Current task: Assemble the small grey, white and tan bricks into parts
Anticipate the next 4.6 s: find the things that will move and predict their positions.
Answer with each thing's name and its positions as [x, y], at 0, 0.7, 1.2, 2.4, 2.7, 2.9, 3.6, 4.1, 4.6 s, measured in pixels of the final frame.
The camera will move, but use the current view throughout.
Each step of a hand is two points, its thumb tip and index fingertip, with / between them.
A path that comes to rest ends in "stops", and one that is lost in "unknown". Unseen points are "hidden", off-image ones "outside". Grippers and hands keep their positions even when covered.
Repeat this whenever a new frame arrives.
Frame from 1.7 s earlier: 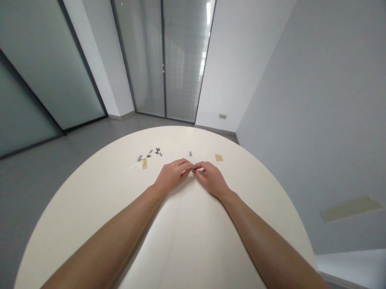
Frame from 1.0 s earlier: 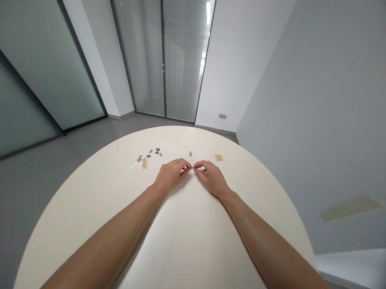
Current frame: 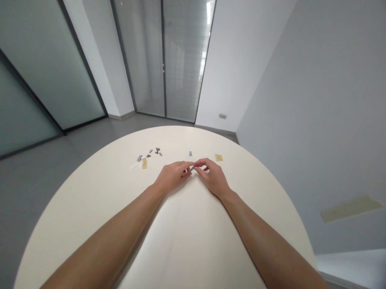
left hand: [188, 173]/[194, 166] [190, 172]/[193, 168] [189, 173]/[193, 169] [190, 171]/[187, 168] stops

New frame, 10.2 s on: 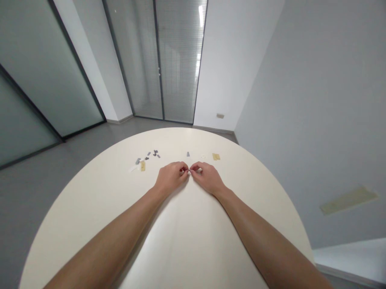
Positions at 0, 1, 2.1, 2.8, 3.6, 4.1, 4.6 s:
small grey brick piece: [189, 169] [189, 168] [188, 170] [186, 156] stops
right hand: [192, 171]/[190, 170] [194, 170]/[191, 169] [193, 173]/[189, 173] [189, 157]/[187, 159] stops

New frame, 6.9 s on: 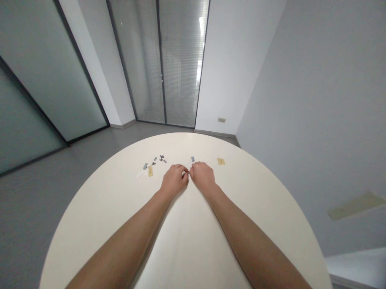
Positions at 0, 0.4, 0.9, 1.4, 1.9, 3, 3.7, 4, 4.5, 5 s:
thin tan brick plate: [151, 171] [151, 171] [151, 171] [151, 171] [152, 170] [195, 175] [197, 171] stops
left hand: [186, 173]/[189, 174] [186, 173]/[189, 173] [180, 166]/[175, 166] [180, 167]/[172, 168] [181, 168]/[173, 168] [192, 179]/[199, 169] [191, 173]/[193, 172] [192, 173]/[194, 172] [191, 172]/[194, 171] [194, 173]/[194, 173]
right hand: [193, 167]/[193, 169] [193, 182]/[194, 168] [195, 186]/[195, 172] [195, 187]/[195, 172] [195, 187]/[195, 172] [200, 178]/[198, 178] [203, 172]/[201, 170] stops

